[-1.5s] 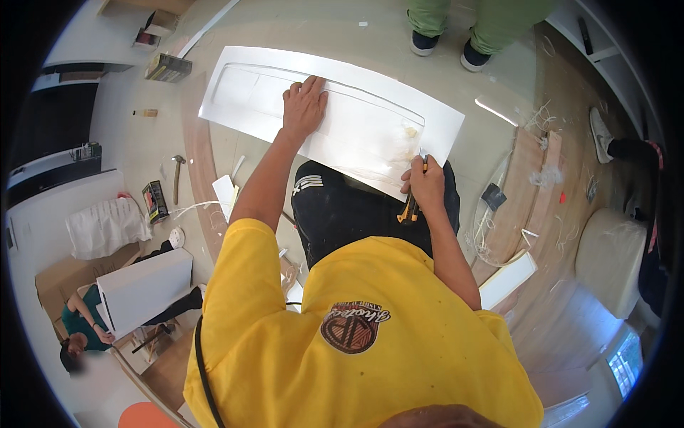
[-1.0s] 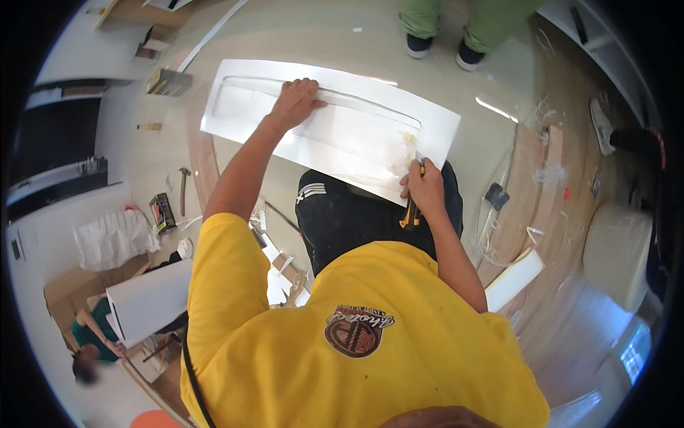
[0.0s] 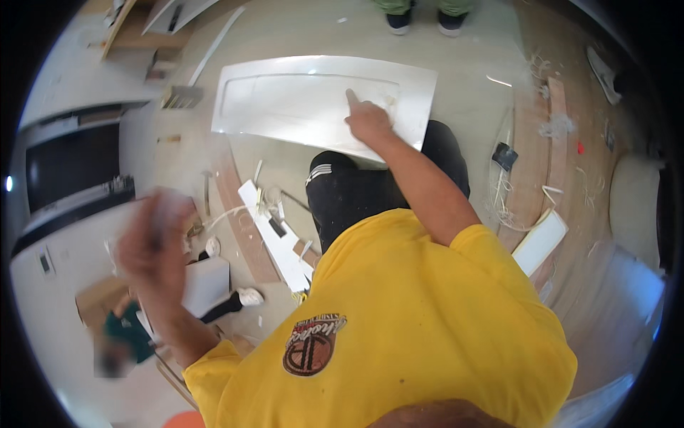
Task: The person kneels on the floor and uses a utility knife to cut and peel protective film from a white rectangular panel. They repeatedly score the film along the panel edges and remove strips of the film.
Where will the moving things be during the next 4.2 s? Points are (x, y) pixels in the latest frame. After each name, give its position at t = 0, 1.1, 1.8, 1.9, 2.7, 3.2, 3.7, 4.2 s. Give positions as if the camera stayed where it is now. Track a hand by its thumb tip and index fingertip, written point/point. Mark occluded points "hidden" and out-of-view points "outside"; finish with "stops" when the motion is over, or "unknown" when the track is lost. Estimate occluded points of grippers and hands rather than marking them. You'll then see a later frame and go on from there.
white rectangular panel: (324, 105) (306, 102) (278, 112) (266, 115) (253, 113) (253, 114) (256, 114) hidden
yellow and black utility knife: hidden hidden (300, 91) (283, 80) hidden hidden hidden hidden
left hand: (181, 212)/(179, 202) (331, 273)/(330, 266) (257, 132)/(251, 124) (256, 117)/(249, 111) (250, 104)/(246, 100) (248, 107)/(245, 104) (256, 107)/(243, 102) unknown
right hand: (346, 124)/(349, 96) (320, 117)/(330, 103) (274, 87)/(283, 79) (263, 84)/(272, 75) (219, 88)/(213, 91) (215, 77)/(213, 74) (215, 88)/(214, 88) (216, 87)/(214, 87)

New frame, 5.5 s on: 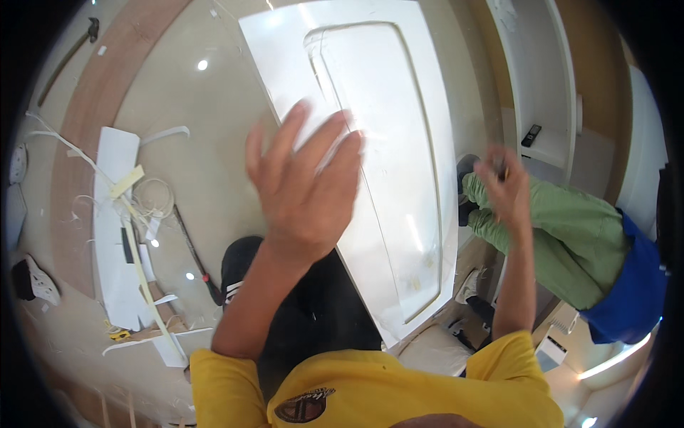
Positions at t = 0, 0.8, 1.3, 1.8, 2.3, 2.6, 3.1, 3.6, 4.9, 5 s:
white rectangular panel: (379, 160) (404, 190) (348, 232) (336, 242) (343, 157) (329, 145) (345, 148) (321, 132) (326, 141) (328, 142)
yellow and black utility knife: (500, 169) (411, 299) (342, 348) (417, 305) (452, 33) (430, 28) (480, 30) (454, 20) (446, 20) (443, 21)
left hand: (346, 165)/(346, 133) (371, 179)/(340, 150) (277, 223)/(260, 198) (365, 164)/(368, 134) (394, 144)/(392, 105) (399, 148)/(399, 109) (392, 127)/(395, 97) (408, 127)/(400, 104) (418, 130)/(404, 108) (416, 131)/(403, 108)
right hand: (479, 171)/(492, 157) (418, 269)/(417, 275) (341, 331)/(342, 324) (430, 275)/(426, 273) (432, 36)/(446, 29) (424, 29)/(426, 14) (450, 16)/(460, 19) (438, 19)/(439, 14) (433, 17)/(431, 13) (432, 18)/(430, 14)

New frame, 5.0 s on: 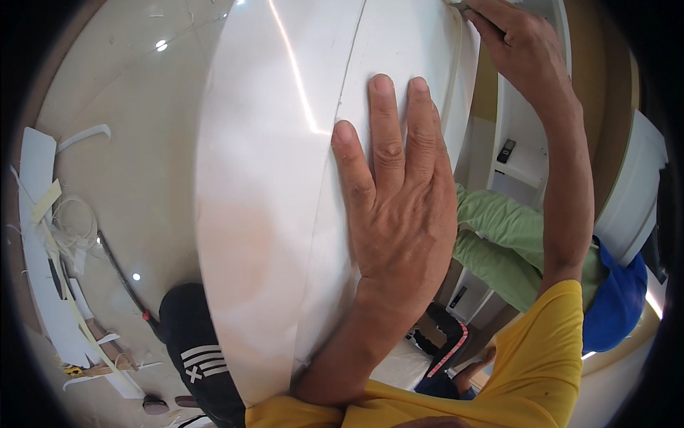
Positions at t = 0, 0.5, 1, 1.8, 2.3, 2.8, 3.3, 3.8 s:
white rectangular panel: (318, 187) (322, 188) (322, 192) (322, 195) (328, 193) (340, 194) (331, 198) (337, 197)
yellow and black utility knife: (489, 24) (496, 31) (491, 29) (492, 30) (492, 34) (499, 40) stops
right hand: (476, 15)/(473, 9) (479, 23)/(477, 15) (478, 21)/(480, 20) (481, 24)/(479, 21) (485, 29)/(481, 24) (482, 34)/(482, 22) (483, 33)/(480, 28) (479, 34)/(479, 28)

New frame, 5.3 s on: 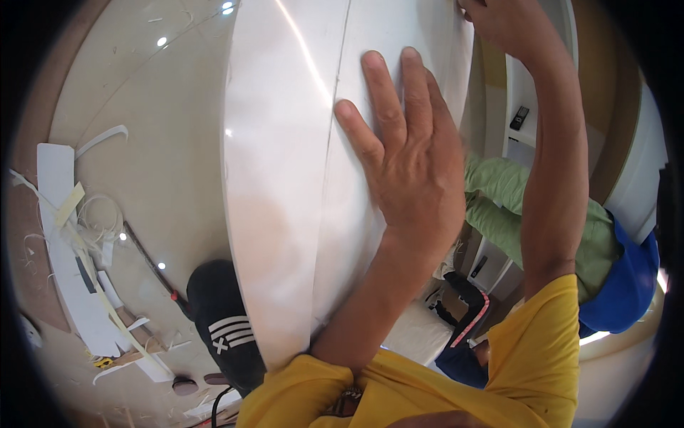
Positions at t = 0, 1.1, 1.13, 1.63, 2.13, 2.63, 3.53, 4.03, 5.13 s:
yellow and black utility knife: (479, 4) (481, 12) (481, 10) (473, 5) (520, 52) (487, 28) (499, 52) (496, 73) (502, 76)
left hand: (422, 120)/(411, 79) (428, 130)/(415, 88) (429, 129)/(416, 88) (425, 127)/(414, 85) (430, 125)/(421, 85) (433, 130)/(418, 81) (430, 123)/(416, 79) (427, 124)/(416, 81) (433, 125)/(418, 81)
right hand: outside (468, 7)/(473, 10) (469, 6)/(473, 10) outside/(471, 4) (468, 3)/(474, 8) (467, 6)/(468, 14) outside/(467, 7) (464, 3)/(467, 12) (464, 4)/(473, 15)

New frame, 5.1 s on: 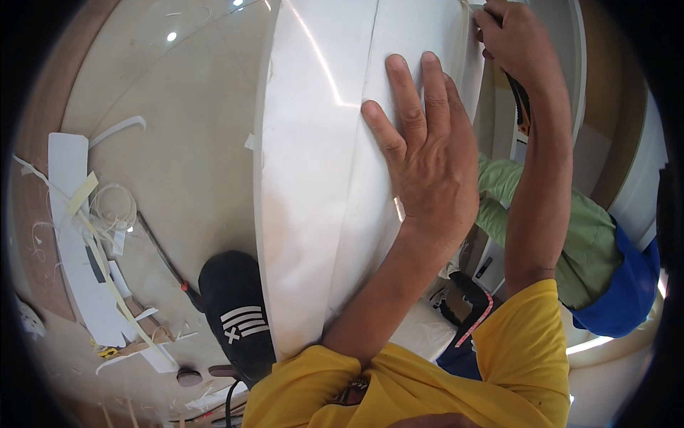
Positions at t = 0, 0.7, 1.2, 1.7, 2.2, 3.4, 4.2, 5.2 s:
white rectangular panel: (361, 166) (361, 173) (366, 164) (354, 164) (358, 156) (349, 163) stops
yellow and black utility knife: (515, 86) (528, 71) (525, 65) (517, 108) (505, 150) (511, 14) hidden hidden
right hand: (483, 14)/(490, 25) (484, 21)/(486, 32) (492, 9)/(500, 20) outside (514, 93)/(502, 107) outside outside (475, 1)/outside

